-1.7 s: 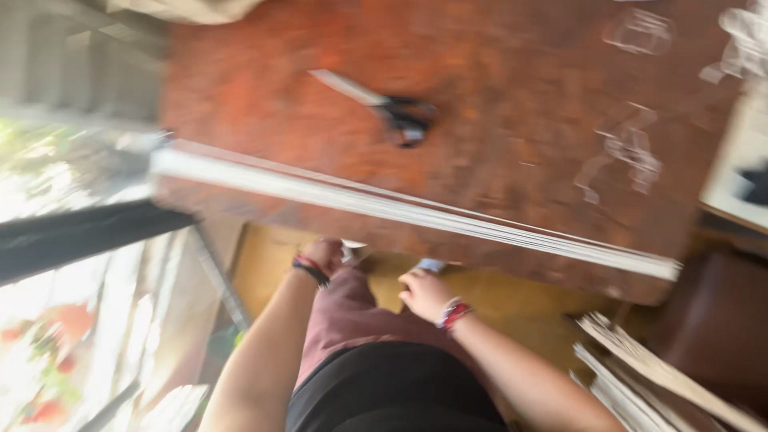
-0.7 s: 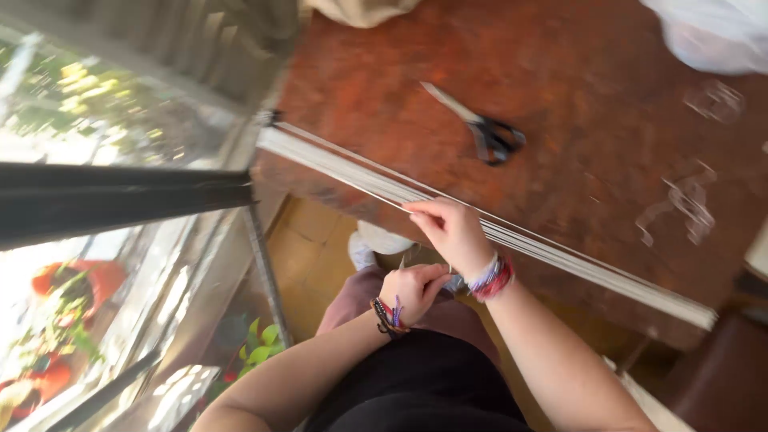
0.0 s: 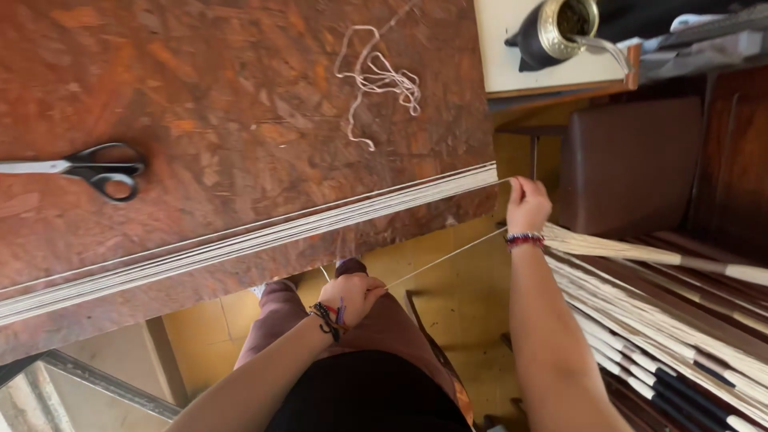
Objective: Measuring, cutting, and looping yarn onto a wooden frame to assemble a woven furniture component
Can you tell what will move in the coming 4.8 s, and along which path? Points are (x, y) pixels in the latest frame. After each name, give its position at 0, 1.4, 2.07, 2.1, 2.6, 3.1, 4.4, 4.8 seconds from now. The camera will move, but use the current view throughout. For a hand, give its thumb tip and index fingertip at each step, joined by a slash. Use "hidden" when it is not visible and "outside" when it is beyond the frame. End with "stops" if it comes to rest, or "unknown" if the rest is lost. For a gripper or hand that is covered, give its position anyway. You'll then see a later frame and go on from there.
black-handled scissors: (72, 167) (72, 167) (72, 167) (72, 167) (72, 167) (72, 167) (76, 183) outside
left hand: (383, 289)/(382, 288) outside (269, 332)/(270, 342) (286, 326)/(287, 334) (426, 273)/(428, 271) (392, 263)/(384, 254) outside outside
right hand: (509, 178)/(512, 181) (105, 367)/(106, 346) (152, 373)/(141, 360) (174, 357)/(167, 347) (510, 183)/(512, 186) (374, 265)/(378, 270) (111, 197)/(78, 172) outside

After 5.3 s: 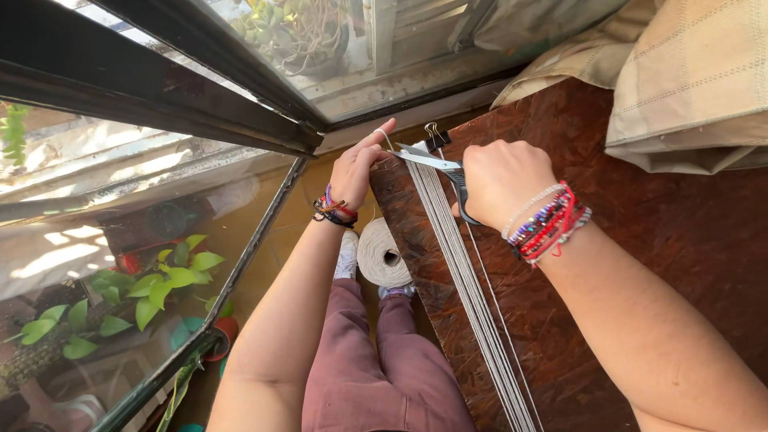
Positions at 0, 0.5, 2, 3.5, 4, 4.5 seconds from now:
black-handled scissors: (446, 168) (431, 162) (516, 238) (510, 236) stops
left hand: (379, 146)/(392, 120) (380, 144)/(390, 119) (451, 167)/(389, 109) (430, 162)/(388, 110) (399, 156)/(375, 114) (365, 144)/(380, 147)
right hand: (478, 184)/(479, 177) (464, 172)/(466, 172) (524, 258)/(527, 222) (419, 152)/(412, 147) (413, 161)/(399, 151) (406, 164)/(392, 154)

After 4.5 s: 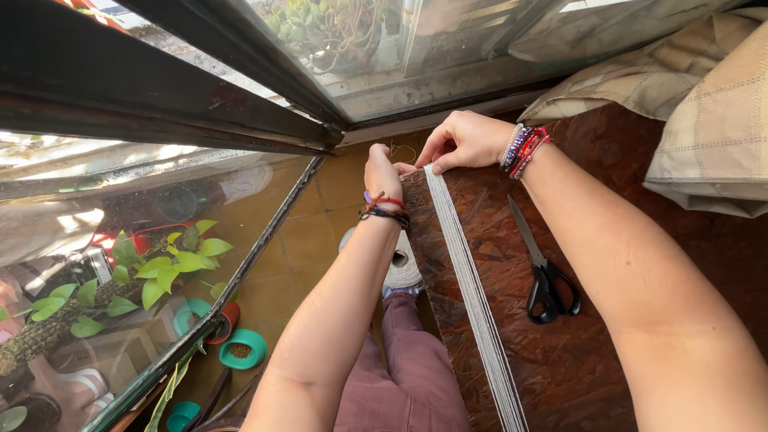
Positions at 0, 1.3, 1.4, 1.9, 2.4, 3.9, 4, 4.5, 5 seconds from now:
black-handled scissors: (540, 266) (540, 266) (540, 266) (540, 266) (540, 266) outside outside outside outside
bundle of cream yarn strands: (473, 298) (457, 304) (456, 303) (450, 309) (423, 320) outside outside outside outside
left hand: (389, 151)/(403, 154) (386, 139)/(397, 156) (384, 140)/(396, 156) (371, 156)/(394, 165) (343, 158)/(377, 179) outside outside outside outside
right hand: (431, 177)/(417, 165) (411, 182)/(402, 174) (409, 183)/(400, 175) (393, 186)/(386, 182) (365, 208)/(363, 202) outside outside outside outside

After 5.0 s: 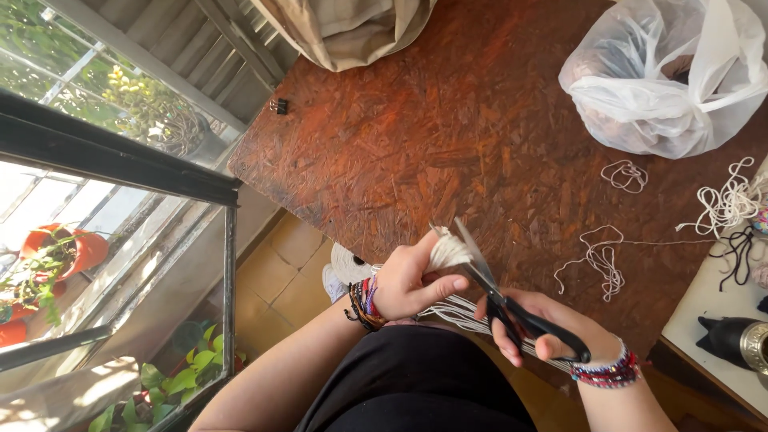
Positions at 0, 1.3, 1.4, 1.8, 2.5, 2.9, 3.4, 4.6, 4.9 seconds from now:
black-handled scissors: (497, 298) (468, 223) stops
bundle of cream yarn strands: (462, 314) (478, 313) (487, 313) (558, 328) (539, 340) (539, 339) (574, 374) (540, 387) (528, 378)
left hand: (462, 283)/(452, 256) (424, 269)/(419, 286) (441, 273)/(435, 288) (525, 350)/(526, 345) (550, 404)/(561, 379) (563, 414)/(557, 399) (588, 430)/(589, 409) (538, 405)/(526, 401) (536, 398)/(525, 394)
right hand: (541, 349)/(477, 318) (473, 251)/(481, 219) (473, 250)/(478, 220) (607, 352)/(613, 339) (613, 404)/(620, 384) (607, 393)/(601, 381) outside (563, 404)/(574, 416) (541, 391)/(546, 385)

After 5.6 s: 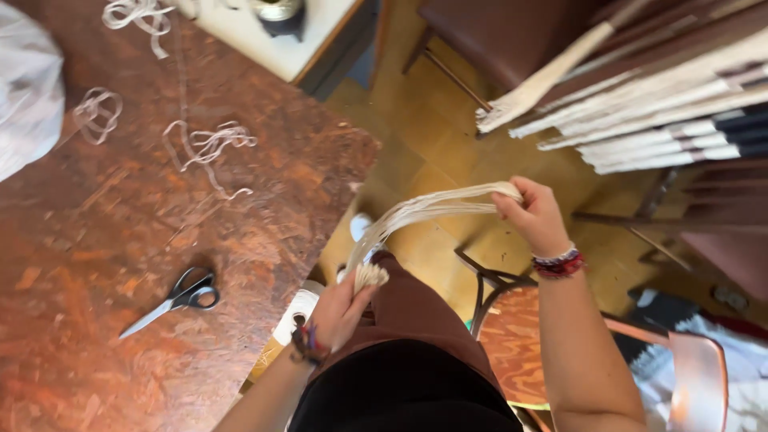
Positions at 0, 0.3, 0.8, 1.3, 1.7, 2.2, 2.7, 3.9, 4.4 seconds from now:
bundle of cream yarn strands: (406, 212) (504, 214) (685, 194) outside outside outside outside outside outside
left hand: (372, 286)/(371, 273) (448, 257)/(440, 223) (685, 216)/(672, 203) outside outside (737, 129)/(713, 129) outside outside outside
right hand: (493, 196)/(504, 211) (584, 212)/(582, 225) (691, 209)/(691, 207) outside outside outside outside outside outside

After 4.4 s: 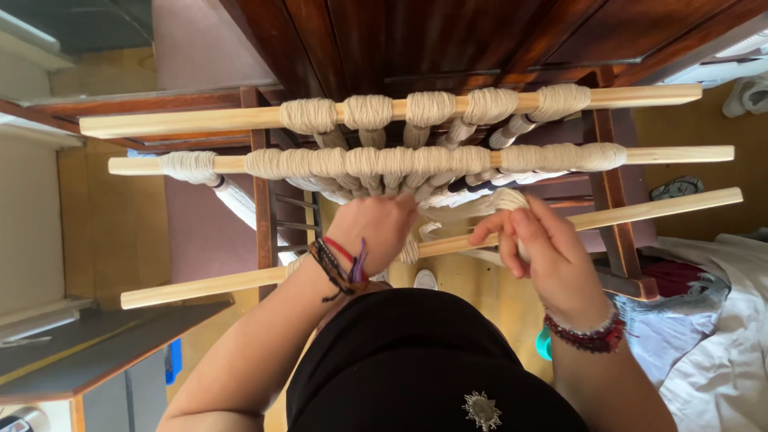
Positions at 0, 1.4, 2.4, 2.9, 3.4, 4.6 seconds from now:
bundle of cream yarn strands: (498, 206) (453, 248) (445, 254) (455, 268) stops
left hand: (415, 219)/(409, 222) (471, 274)/(461, 271) (426, 276)/(447, 263) (475, 293)/(458, 292) (462, 291)/(459, 283) (457, 292)/(461, 290)
right hand: (516, 208)/(506, 235) (478, 279)/(476, 271) (433, 233)/(431, 231) (488, 287)/(493, 242) (494, 264)/(490, 247) (437, 263)/(432, 232)

